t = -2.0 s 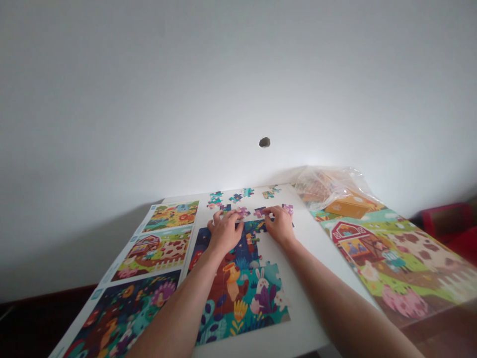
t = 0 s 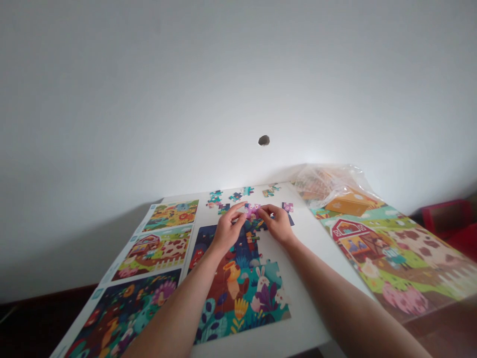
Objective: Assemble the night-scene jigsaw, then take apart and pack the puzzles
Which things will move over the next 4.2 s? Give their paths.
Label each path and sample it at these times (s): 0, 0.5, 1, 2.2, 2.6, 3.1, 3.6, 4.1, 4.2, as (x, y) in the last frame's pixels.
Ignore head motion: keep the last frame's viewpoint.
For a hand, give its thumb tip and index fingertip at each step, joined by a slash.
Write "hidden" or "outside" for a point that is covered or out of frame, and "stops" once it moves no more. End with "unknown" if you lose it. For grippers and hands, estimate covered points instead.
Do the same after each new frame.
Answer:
pink flower jigsaw piece: (252, 211) (257, 222) (267, 248) (267, 249) (268, 252) (268, 215) (266, 215) (265, 234) (264, 236)
left hand: (247, 214)/(247, 203) (249, 219)/(253, 214) (249, 223)/(254, 224) (250, 225)/(256, 224) (250, 225)/(256, 224) (226, 220)/(225, 211) (230, 219)/(227, 213) (248, 227)/(254, 226) (248, 228)/(255, 227)
right hand: (261, 211)/(259, 213) (263, 216)/(259, 215) (272, 236)/(267, 239) (272, 237)/(266, 239) (271, 242)/(266, 242) (274, 210)/(273, 210) (274, 212)/(272, 211) (272, 224)/(265, 224) (271, 226)/(264, 226)

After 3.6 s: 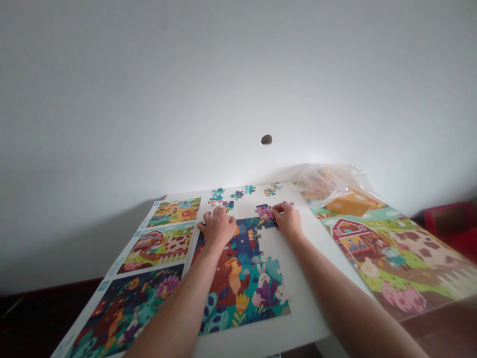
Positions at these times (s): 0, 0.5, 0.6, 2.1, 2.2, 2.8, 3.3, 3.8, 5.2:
pink flower jigsaw piece: (267, 213) (266, 232) (265, 234) (270, 213) (270, 213) (269, 212) (268, 211) hidden hidden
teal and pink jigsaw piece: (215, 202) (215, 202) (215, 202) (215, 202) (215, 202) (218, 202) (225, 189) (259, 210) (258, 218)
left hand: (231, 217)/(229, 211) (249, 224)/(255, 223) (250, 225)/(256, 224) (237, 215)/(230, 211) (236, 215)/(230, 211) (220, 206)/(218, 197) (225, 196)/(219, 184) (252, 218)/(251, 206) (250, 221)/(251, 217)
right hand: (275, 211)/(273, 210) (273, 222)/(266, 222) (272, 224)/(265, 224) (273, 214)/(272, 210) (273, 214)/(272, 210) (273, 214)/(272, 210) (274, 214)/(273, 210) (261, 211)/(258, 211) (264, 212)/(260, 210)

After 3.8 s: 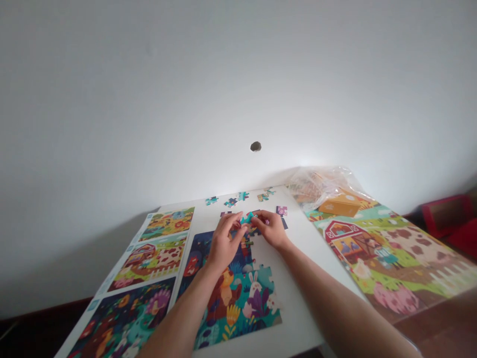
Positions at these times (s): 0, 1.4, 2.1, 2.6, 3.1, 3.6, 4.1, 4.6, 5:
teal and pink jigsaw piece: (248, 218) (249, 226) (257, 228) (256, 236) (266, 222) (256, 216) stops
left hand: (243, 226)/(242, 213) (242, 229)/(243, 225) (240, 228)/(242, 227) (242, 235)/(248, 233) (243, 235)/(249, 234) (243, 235)/(249, 234) (246, 239)/(252, 240) (259, 247)/(267, 248) (262, 255)/(275, 249)
right hand: (252, 218)/(250, 218) (255, 219)/(252, 217) (264, 221)/(261, 221) (262, 228)/(260, 228) (274, 213)/(271, 214) (266, 217)/(264, 215) stops

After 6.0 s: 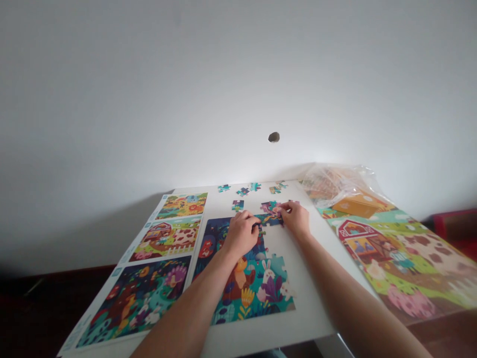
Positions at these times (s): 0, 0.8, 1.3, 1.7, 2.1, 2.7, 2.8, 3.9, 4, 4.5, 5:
teal and pink jigsaw piece: (272, 207) (269, 201) hidden hidden hidden hidden hidden (269, 197) stops
turquoise and white jigsaw piece: (255, 186) (255, 186) (255, 186) (254, 185) (256, 196) (263, 212) (262, 212) (308, 278) (308, 281) (308, 285) (301, 255)
left hand: (256, 225)/(262, 223) (261, 227)/(265, 220) (260, 226)/(264, 219) (259, 227)/(264, 220) (243, 209)/(244, 200) (253, 209)/(254, 208) (254, 210)/(254, 209) (259, 213)/(260, 214) stops
right hand: (283, 210)/(280, 208) (272, 215)/(269, 205) (263, 194)/(262, 192) (250, 192)/(254, 186) (257, 205)/(255, 184) (267, 222)/(261, 203) (267, 220)/(262, 203) (315, 278)/(306, 264) (315, 281)/(307, 269) (315, 302)/(302, 271) (301, 262)/(297, 248)

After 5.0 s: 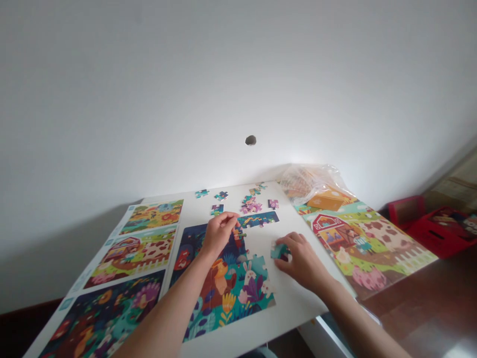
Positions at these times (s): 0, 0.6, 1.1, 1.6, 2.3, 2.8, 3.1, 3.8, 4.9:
turquoise and white jigsaw piece: (279, 253) (269, 205) (270, 201) (234, 213) (227, 216) stops
purple petal jigsaw piece: (273, 204) (273, 204) (273, 204) (273, 204) (272, 203) (261, 200) (270, 200) stops
left hand: (238, 218)/(240, 218) (247, 233)/(251, 234) (247, 231)/(251, 231) (232, 215)/(231, 210) (224, 218)/(225, 212) stops
right hand: (280, 260)/(276, 247) (276, 202)/(275, 201) (277, 196)/(276, 194) (276, 196)/(270, 194) (273, 207)/(275, 193) (265, 199)/(264, 196) (273, 196)/(271, 197) (274, 197)/(272, 195) (267, 202)/(269, 201)

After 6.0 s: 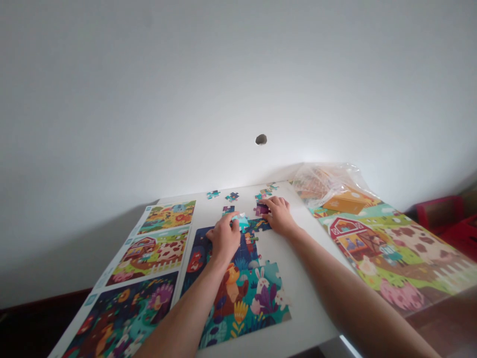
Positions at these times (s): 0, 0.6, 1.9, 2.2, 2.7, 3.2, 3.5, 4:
turquoise and white jigsaw piece: (241, 221) (242, 221) (248, 219) (250, 219) (267, 205) (263, 210) (258, 212) (248, 215)
left hand: (235, 221)/(239, 214) (235, 221)/(239, 214) (239, 220)/(243, 212) (243, 219)/(247, 214) (253, 230)/(260, 223) (241, 226)/(244, 221) (244, 227)/(246, 222) (247, 228)/(247, 218)
right hand: (264, 213)/(260, 201) (271, 203)/(267, 197) (257, 219)/(254, 212) (258, 215)/(256, 214) (275, 203)/(273, 203) (269, 211)/(269, 208) (266, 215)/(264, 209) (260, 223)/(252, 217)

